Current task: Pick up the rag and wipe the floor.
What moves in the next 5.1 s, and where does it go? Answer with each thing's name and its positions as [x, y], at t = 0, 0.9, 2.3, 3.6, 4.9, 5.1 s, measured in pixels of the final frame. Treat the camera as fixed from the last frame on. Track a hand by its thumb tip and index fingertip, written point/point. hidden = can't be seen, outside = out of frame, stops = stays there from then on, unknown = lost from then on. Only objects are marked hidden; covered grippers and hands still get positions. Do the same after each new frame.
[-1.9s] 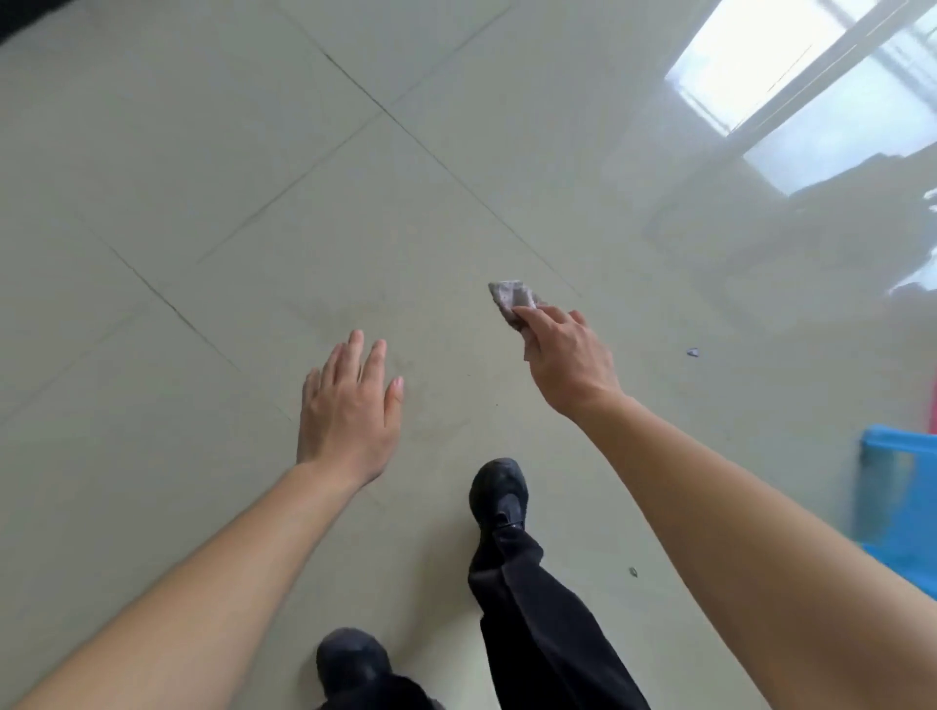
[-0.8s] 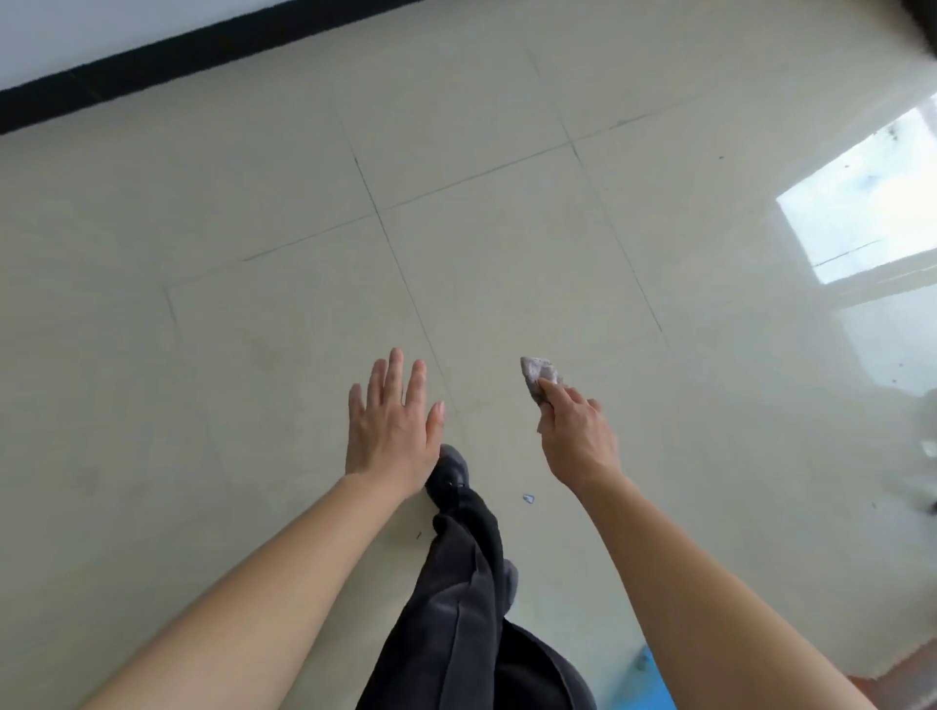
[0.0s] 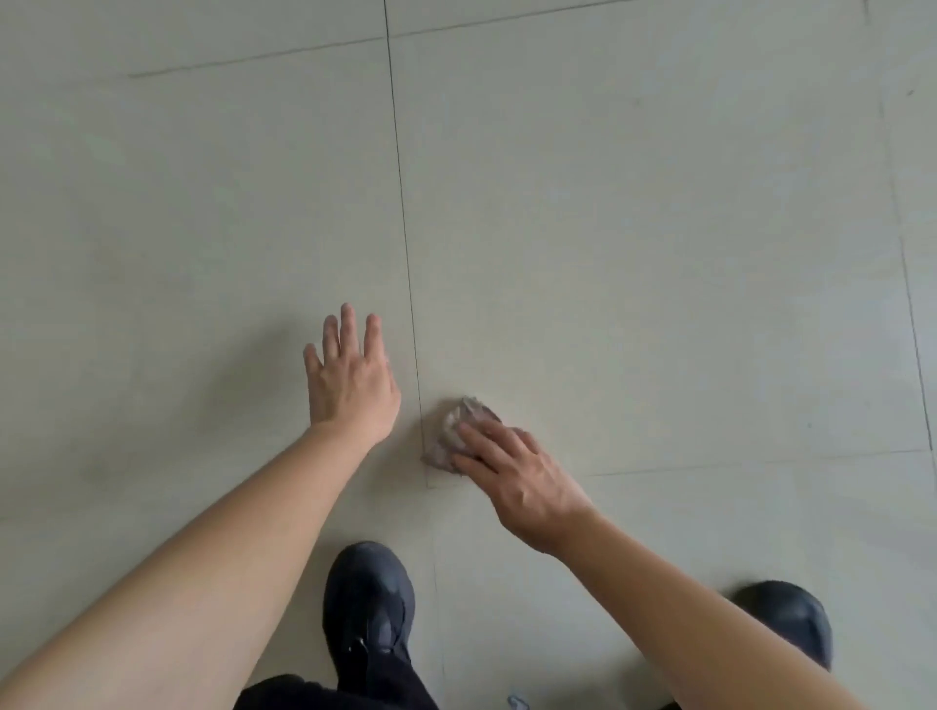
gray-brown rag: [461, 435] [488, 379] [723, 311] [855, 300] [595, 196] [799, 182]
left hand: [377, 362]/[367, 318] [382, 335]/[369, 296] [553, 318]/[560, 282] [559, 302]/[549, 269] [558, 284]/[552, 264] [502, 279]/[496, 257]
right hand: [493, 479]/[454, 454] [520, 413]/[487, 393] [721, 353]/[706, 316] [823, 339]/[832, 292] [615, 245]/[591, 213] [763, 220]/[776, 182]

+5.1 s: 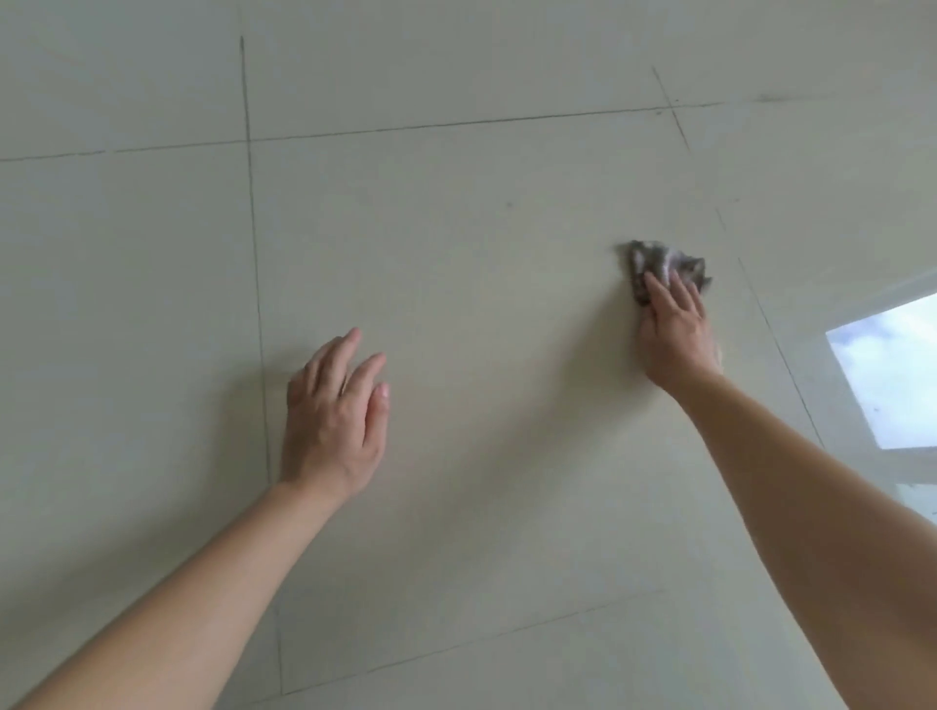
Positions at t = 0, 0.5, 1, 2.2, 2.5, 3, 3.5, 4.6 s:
gray-brown rag: [668, 272] [324, 350] [465, 228] [264, 155] [572, 134] [609, 217] [580, 157] [670, 232]
left hand: [377, 384]/[372, 360] [212, 401]/[206, 366] [252, 356]/[236, 320] [269, 272]/[240, 252] [272, 271]/[243, 253] [401, 244]/[365, 209] [500, 254]/[473, 219] [489, 251]/[477, 219]
right hand: [644, 308]/[648, 274] [367, 394]/[319, 365] [440, 282]/[445, 227] [299, 191]/[261, 154] [557, 171]/[554, 146] [605, 252]/[592, 219] [558, 187]/[556, 157] [672, 271]/[654, 236]

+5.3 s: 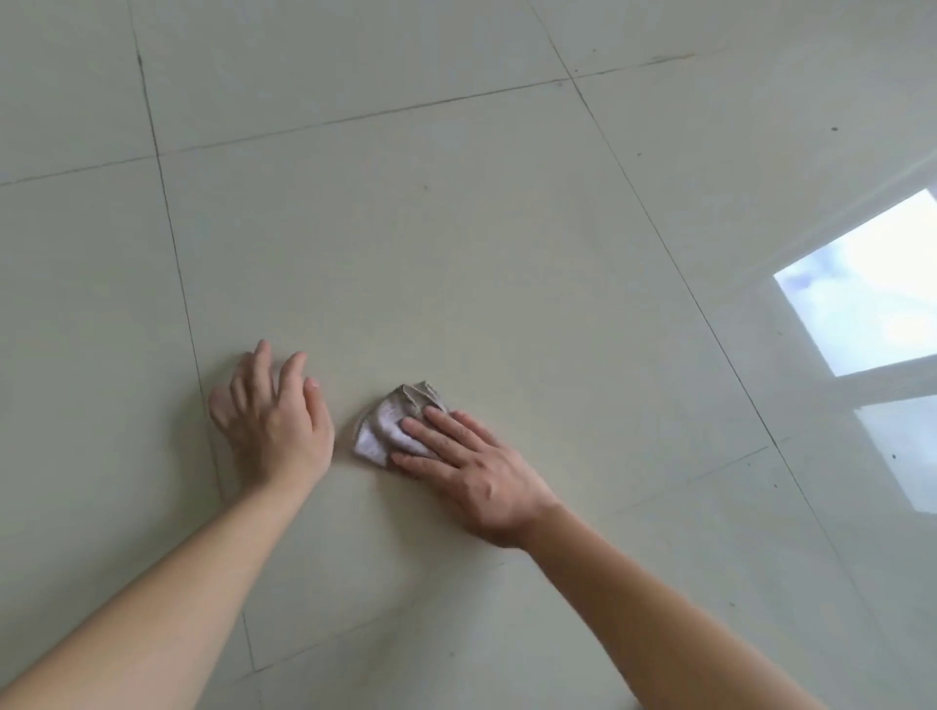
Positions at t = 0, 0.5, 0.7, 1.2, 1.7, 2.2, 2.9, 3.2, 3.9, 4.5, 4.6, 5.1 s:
gray-brown rag: [403, 426] [613, 395] [503, 476] hidden hidden hidden hidden hidden hidden hidden hidden hidden
left hand: [309, 389]/[298, 369] [365, 496]/[357, 457] [357, 560]/[343, 514] unknown
right hand: [444, 481]/[404, 451] [583, 443]/[589, 400] [537, 517]/[499, 473] unknown

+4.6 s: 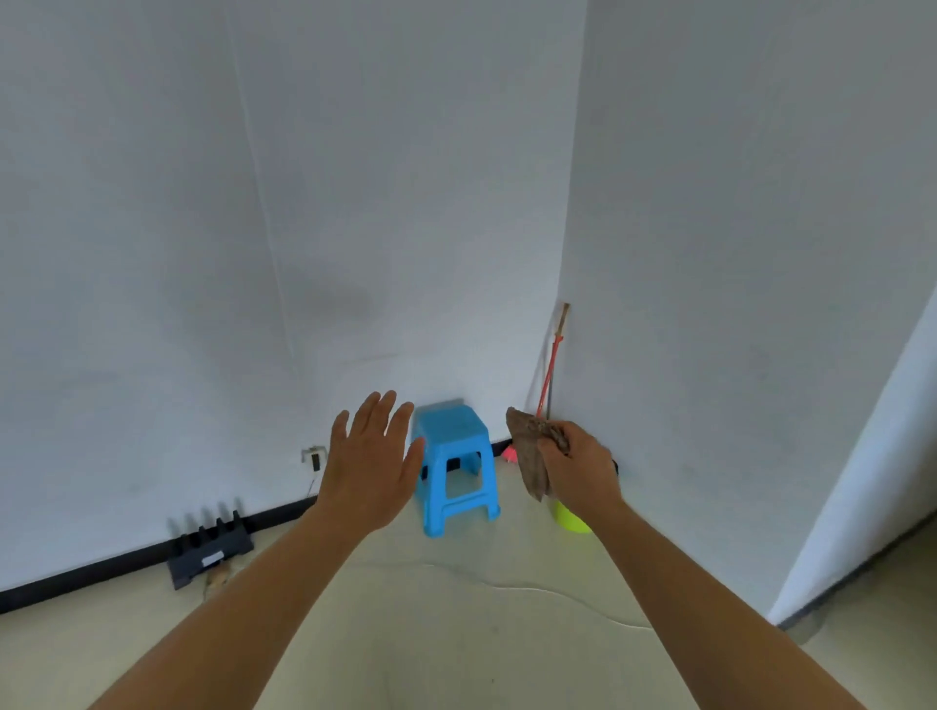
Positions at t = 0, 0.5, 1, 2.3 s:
gray-brown rag: [533, 448] [514, 348] [470, 324] [453, 417]
left hand: [416, 437]/[401, 416] [457, 339]/[450, 334] [426, 318]/[423, 311] [435, 432]/[438, 428]
right hand: [546, 436]/[538, 443] [521, 340]/[518, 343] [475, 318]/[472, 321] [449, 423]/[452, 424]

